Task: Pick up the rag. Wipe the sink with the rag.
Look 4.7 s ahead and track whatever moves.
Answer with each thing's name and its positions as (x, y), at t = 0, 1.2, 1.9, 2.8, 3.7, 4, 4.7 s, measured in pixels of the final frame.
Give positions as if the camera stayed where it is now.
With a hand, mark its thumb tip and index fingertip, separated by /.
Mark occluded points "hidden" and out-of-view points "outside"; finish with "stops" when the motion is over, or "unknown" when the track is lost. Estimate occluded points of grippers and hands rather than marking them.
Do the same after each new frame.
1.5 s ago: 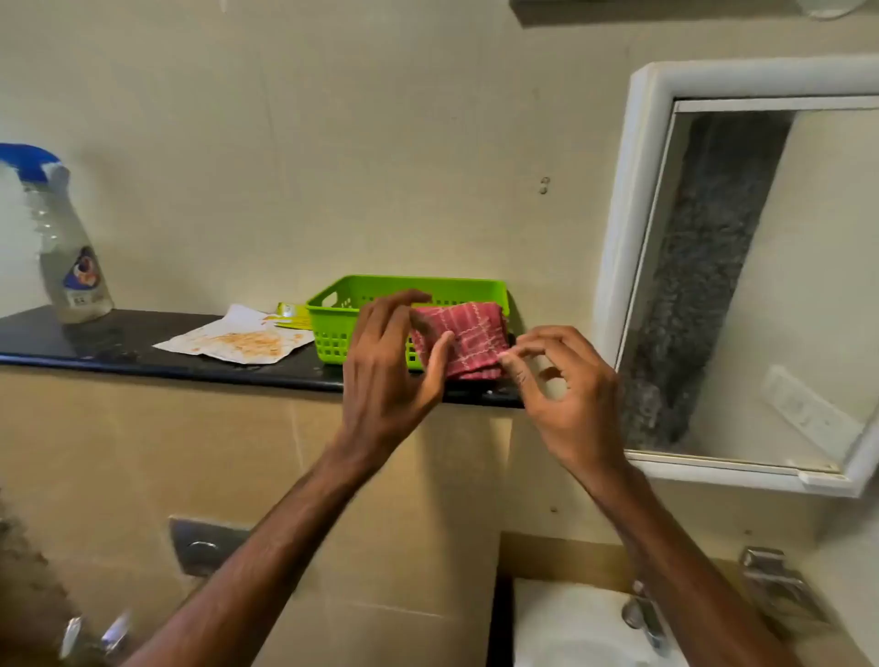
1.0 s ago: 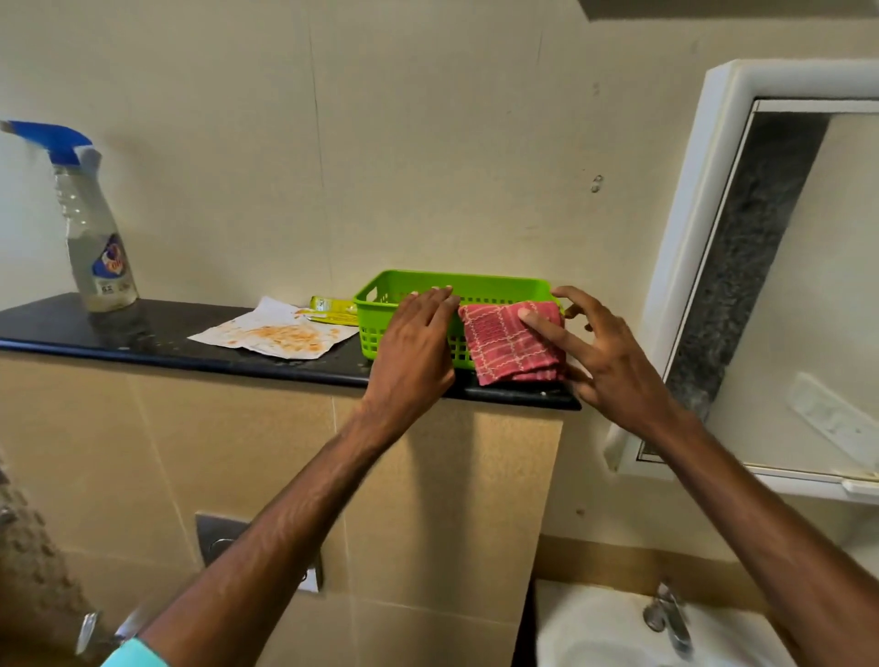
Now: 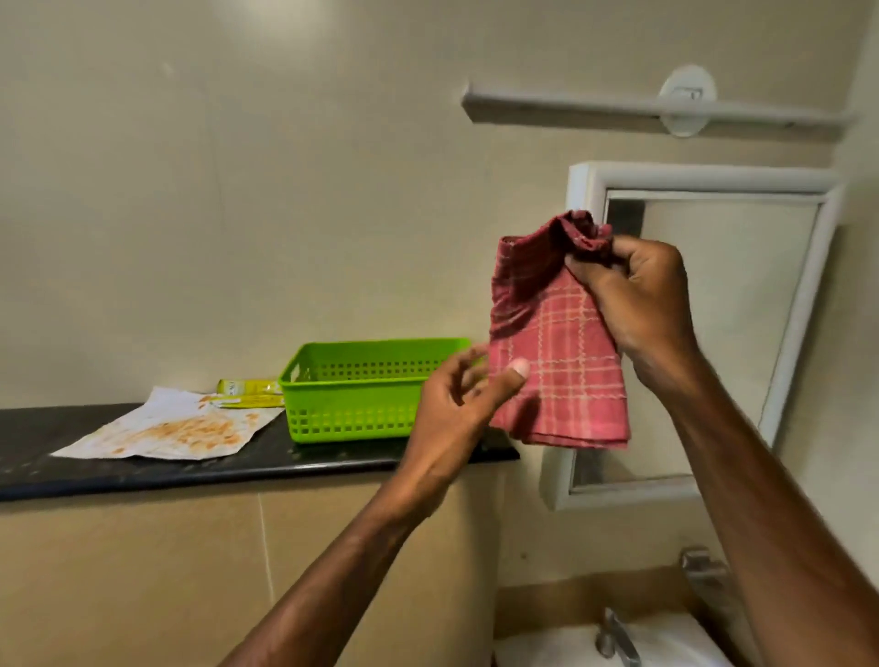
red checked rag: (558, 337) outside outside outside outside (522, 658) (549, 656)
left hand: (521, 371)/(500, 349) (614, 656)/outside outside outside outside outside outside/(498, 658)
right hand: (569, 253)/(564, 252) (712, 648)/(711, 650) (655, 666)/(651, 661) outside outside/(501, 662) (525, 666)/(508, 646) outside/(540, 637)

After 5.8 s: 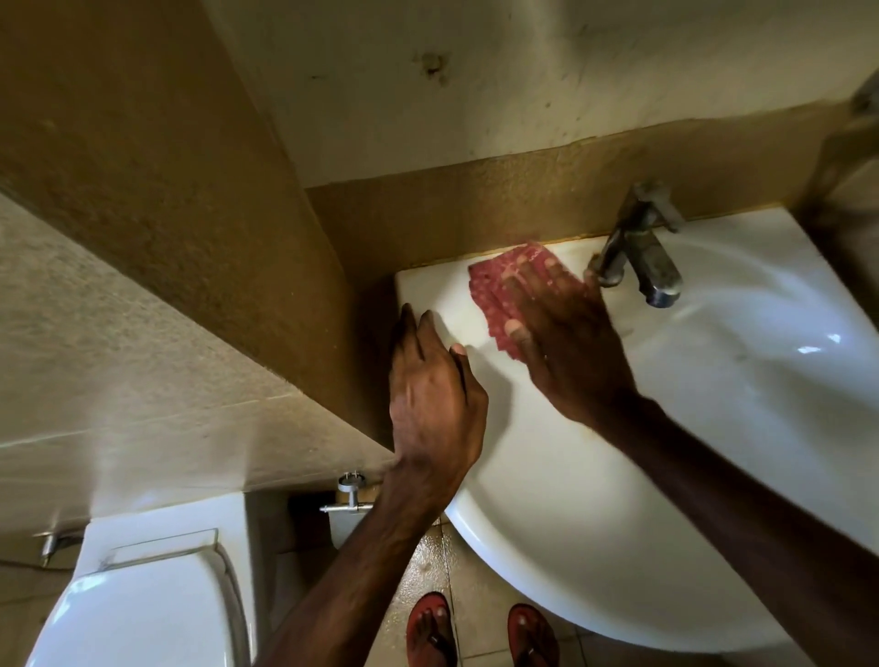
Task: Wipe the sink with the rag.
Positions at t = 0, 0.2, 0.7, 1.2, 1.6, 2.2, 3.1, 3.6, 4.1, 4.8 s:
red checked rag: (516, 296) (532, 282) (545, 287) (537, 287) (542, 282) (554, 279) (467, 308) (432, 380) (422, 448) (450, 525)
left hand: (453, 352)/(429, 317) (449, 354)/(425, 317) (447, 344)/(423, 305) (443, 346)/(432, 308) (421, 343)/(398, 294) (459, 315)/(438, 281) (403, 303)/(395, 276) (379, 263)/(408, 298) (370, 287)/(383, 303) (388, 395)/(420, 413)
right hand: (524, 321)/(519, 279) (544, 291)/(552, 247) (532, 292)/(571, 253) (516, 301)/(537, 258) (531, 289)/(558, 250) (546, 288)/(538, 255) (449, 335)/(438, 293) (405, 414)/(402, 392) (429, 475)/(435, 464) (496, 590)/(508, 574)

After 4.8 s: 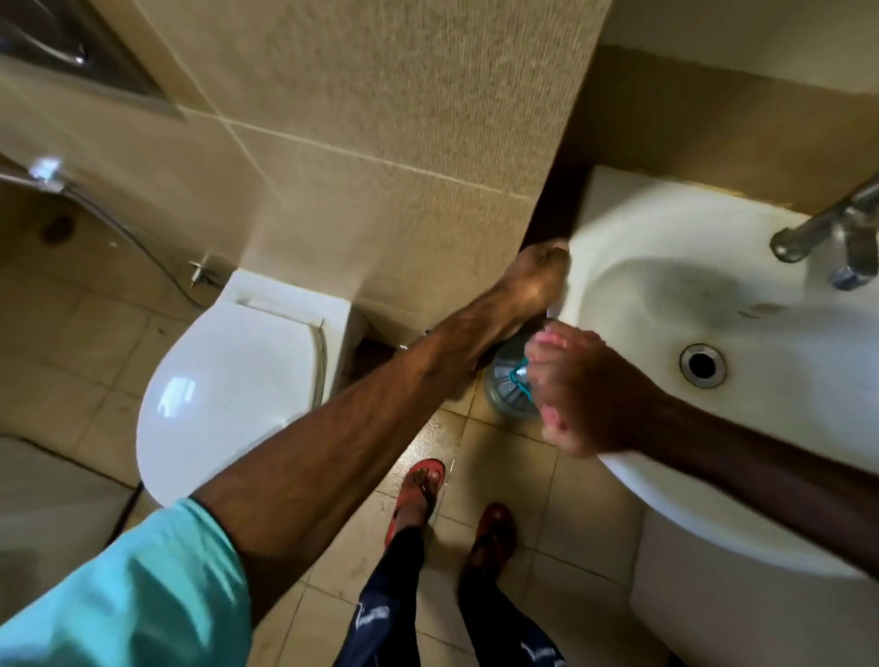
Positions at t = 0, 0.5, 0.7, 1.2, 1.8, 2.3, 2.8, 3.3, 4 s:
red checked rag: (552, 371) (565, 389) (571, 397) (561, 312) (581, 275) (626, 461) (580, 398) (615, 416) (600, 379)
left hand: (563, 250)/(574, 278) (553, 274)/(568, 285) (553, 269)/(560, 284) (528, 264)/(555, 279) (540, 272)/(570, 287) (561, 322)/(554, 289) (589, 327)/(551, 287) (559, 340)/(556, 301) (559, 334)/(555, 298)
right hand: (569, 426)/(580, 424) (567, 435)/(549, 404) (569, 429)/(547, 385) (543, 335)/(566, 280) (556, 274)/(614, 262) (632, 496)/(641, 432) (587, 421)/(607, 372) (614, 413)/(616, 417) (603, 378)/(598, 362)

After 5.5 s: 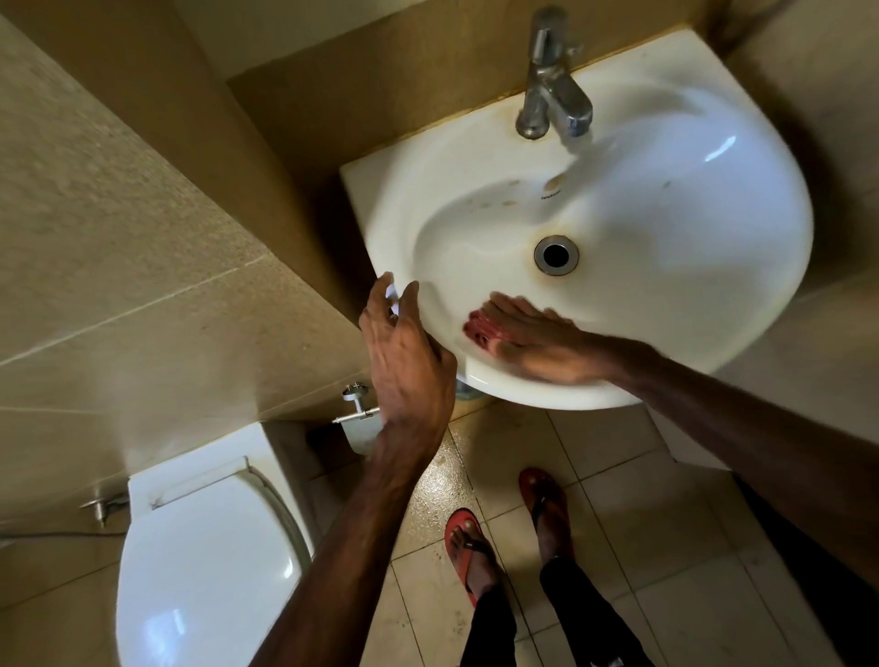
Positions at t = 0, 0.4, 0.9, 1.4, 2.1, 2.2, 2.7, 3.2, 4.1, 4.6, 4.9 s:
red checked rag: (489, 329) (469, 289) (515, 322) (531, 337) (533, 308) (543, 322) (470, 284) (485, 225) (463, 194) (445, 234) (491, 238)
left hand: (429, 339)/(412, 283) (443, 342)/(421, 286) (462, 315)/(470, 316) (453, 325)/(467, 324) (458, 321)/(471, 315) (460, 319)/(474, 314) (433, 272)/(435, 240) (403, 233)/(406, 204) (396, 224)/(395, 199) (398, 224)/(401, 206) (414, 229)/(406, 201)
right hand: (494, 339)/(485, 301) (469, 306)/(471, 265) (513, 335)/(502, 294) (532, 350)/(524, 320) (548, 326)/(535, 288) (567, 338)/(552, 305) (477, 290)/(470, 284) (500, 180)/(506, 203) (432, 187)/(487, 176) (420, 227)/(450, 207) (451, 222)/(493, 205)

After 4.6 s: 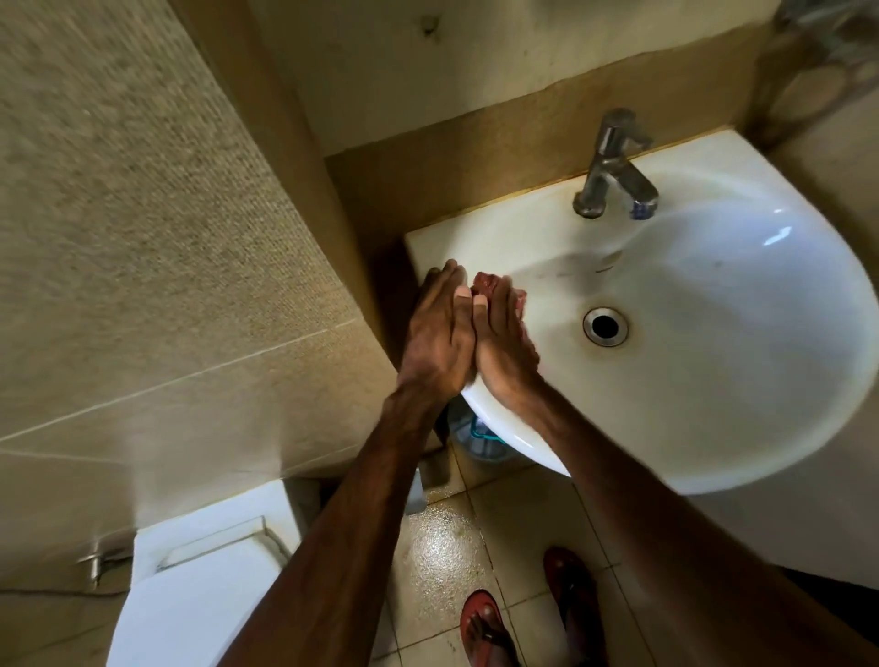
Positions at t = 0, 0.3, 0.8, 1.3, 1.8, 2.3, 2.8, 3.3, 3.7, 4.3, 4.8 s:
red checked rag: (500, 303) (544, 309) (561, 442) (623, 466) (730, 460) (707, 463) (815, 417) (736, 457) (731, 426) (784, 391) (685, 428)
left hand: (463, 293)/(461, 275) (477, 298)/(467, 270) (483, 307)/(461, 276) (574, 371)/(569, 344) (629, 409)/(635, 410) (646, 412)/(649, 416) (656, 396)/(652, 409) (652, 376)/(659, 411) (604, 385)/(606, 383) (599, 374)/(588, 401) (598, 356)/(605, 381)
right hand: (479, 295)/(504, 277) (508, 291)/(546, 277) (567, 431)/(543, 409) (606, 512)/(604, 434) (729, 498)/(709, 437) (683, 498)/(676, 448) (796, 458)/(775, 404) (738, 468)/(704, 431) (711, 433)/(695, 447) (761, 400)/(744, 416) (665, 431)/(647, 448)

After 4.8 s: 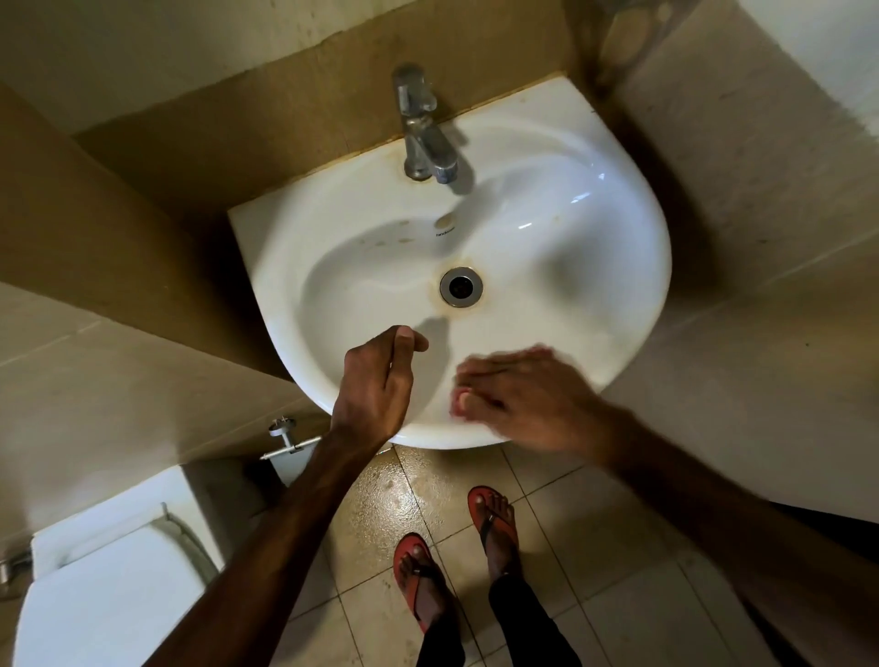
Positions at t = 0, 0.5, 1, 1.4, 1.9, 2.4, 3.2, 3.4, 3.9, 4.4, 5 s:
red checked rag: (492, 381) (448, 363) (531, 313) (480, 327) (439, 339) (442, 341) (498, 270) (480, 283) (507, 268) (405, 294) (475, 316)
left hand: (401, 325)/(424, 345) (398, 319)/(419, 331) (395, 319)/(404, 339) (396, 322)/(405, 342) (400, 322)/(415, 338) (406, 328)/(417, 333) (411, 330)/(406, 324) (421, 331)/(413, 322) (416, 338)/(394, 321) (406, 322)/(390, 297) (402, 330)/(389, 311)
right hand: (468, 387)/(466, 402) (404, 398)/(391, 387) (505, 352)/(505, 348) (462, 349)/(443, 337) (405, 388)/(393, 374) (405, 389)/(391, 370) (477, 303)/(455, 287) (439, 298)/(427, 286) (487, 297)/(466, 270) (410, 322)/(392, 290) (488, 330)/(459, 323)

